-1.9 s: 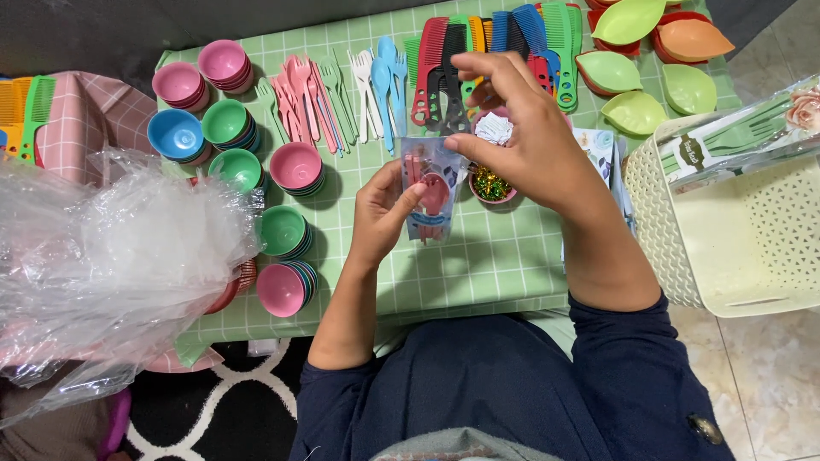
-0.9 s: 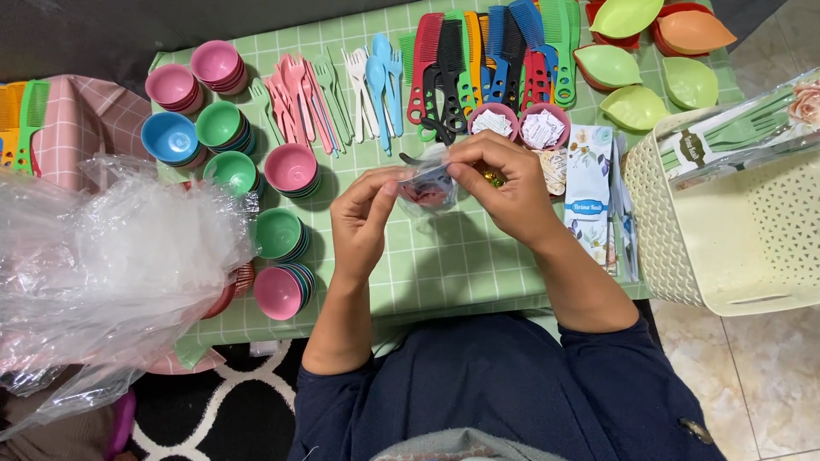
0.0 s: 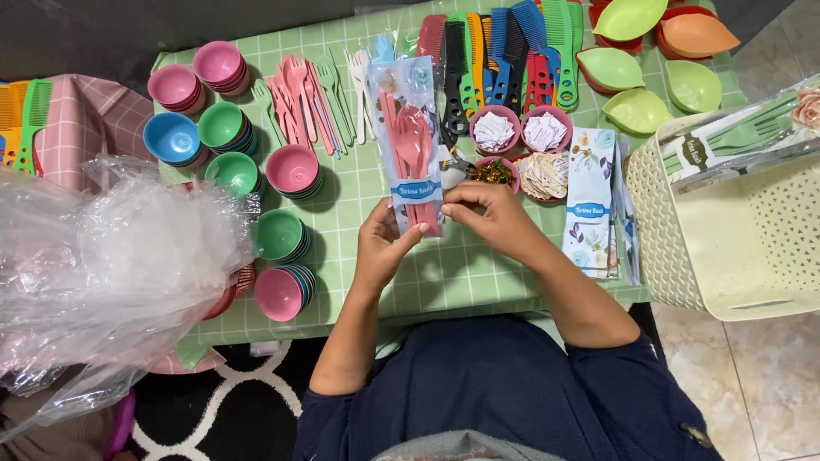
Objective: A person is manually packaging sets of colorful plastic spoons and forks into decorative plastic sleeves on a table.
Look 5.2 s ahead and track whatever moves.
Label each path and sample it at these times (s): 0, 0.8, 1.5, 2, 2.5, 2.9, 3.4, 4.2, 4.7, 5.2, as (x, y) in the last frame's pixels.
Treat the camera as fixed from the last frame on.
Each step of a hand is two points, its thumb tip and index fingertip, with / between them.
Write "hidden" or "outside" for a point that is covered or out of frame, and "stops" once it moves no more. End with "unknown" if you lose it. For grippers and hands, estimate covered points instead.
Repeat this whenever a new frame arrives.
pink cutlery set in blue floral sleeve: (410, 145) (422, 169) (422, 200) (438, 203) (447, 207) (444, 208) (450, 211) (453, 196) (405, 162) (423, 174)
left hand: (430, 224)/(416, 199) (419, 226)/(419, 202) (423, 217)/(414, 205) (424, 211)/(416, 185) (412, 201)/(425, 200) (407, 189)/(394, 183) (441, 211)/(439, 164) (457, 218)/(451, 200) (419, 178)/(411, 170) (432, 195)/(429, 175)
right hand: (443, 208)/(436, 210) (451, 207)/(445, 198) (434, 218)/(436, 185) (456, 185)/(453, 171) (463, 191)/(462, 190) (470, 174)/(490, 168) (473, 177)/(475, 168) (479, 164)/(483, 158) (453, 200)/(441, 187) (455, 186)/(449, 182)

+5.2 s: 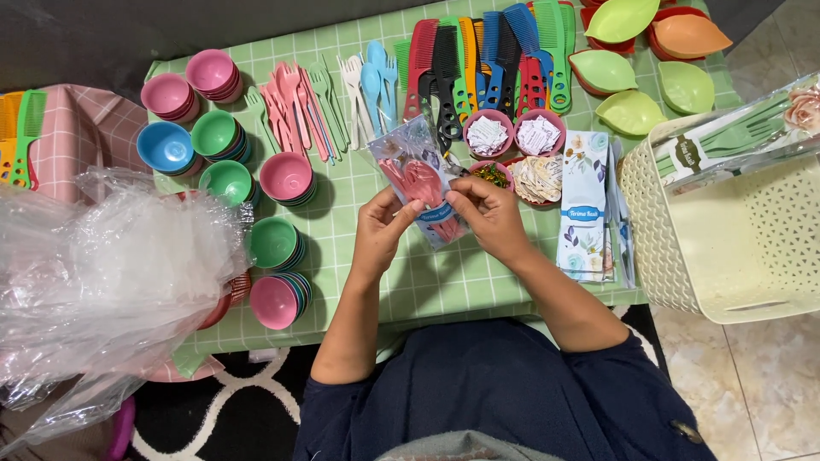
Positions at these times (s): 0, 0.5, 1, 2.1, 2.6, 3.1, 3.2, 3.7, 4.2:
pink cutlery set in blue floral sleeve: (416, 181) (420, 183) (422, 192) (405, 207) (421, 221) (422, 228) (425, 232) (425, 222) (434, 221)
left hand: (425, 201)/(422, 181) (415, 191)/(410, 180) (395, 192)/(395, 178) (384, 192)/(388, 168) (407, 202)/(414, 191) (406, 191)/(413, 183) (402, 191)/(409, 181) (407, 199)/(416, 186) (407, 210)/(417, 195)
right hand: (449, 192)/(443, 188) (440, 197)/(439, 200) (437, 206)/(438, 208) (425, 177)/(416, 173) (429, 183)/(427, 183) (438, 184)/(434, 180) (441, 185)/(434, 183) (446, 190)/(446, 191) (454, 206)/(445, 207)

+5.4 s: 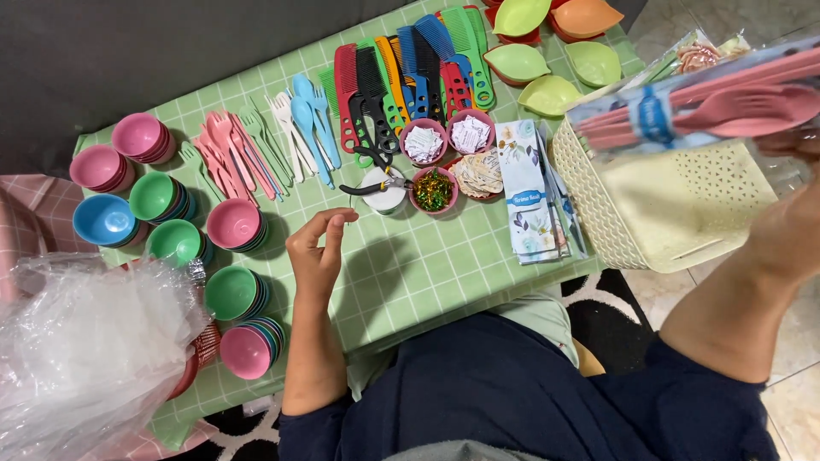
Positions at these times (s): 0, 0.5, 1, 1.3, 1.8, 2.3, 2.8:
pink cutlery set in blue floral sleeve: (711, 102) (669, 88) (645, 96) (650, 96) (650, 96) (650, 96) (659, 97)
left hand: (337, 215)/(354, 219) (330, 211)/(345, 212) (341, 210)/(353, 211) (345, 209)/(358, 210) (350, 210)/(362, 210) (522, 198)/(532, 181) (657, 99)/(618, 117)
right hand: outside/(805, 116) (733, 92)/(733, 95) (686, 102)/(687, 101) (701, 111)/(693, 105) (654, 150)/(661, 141) (625, 153)/(631, 147) (637, 146)/(652, 129)

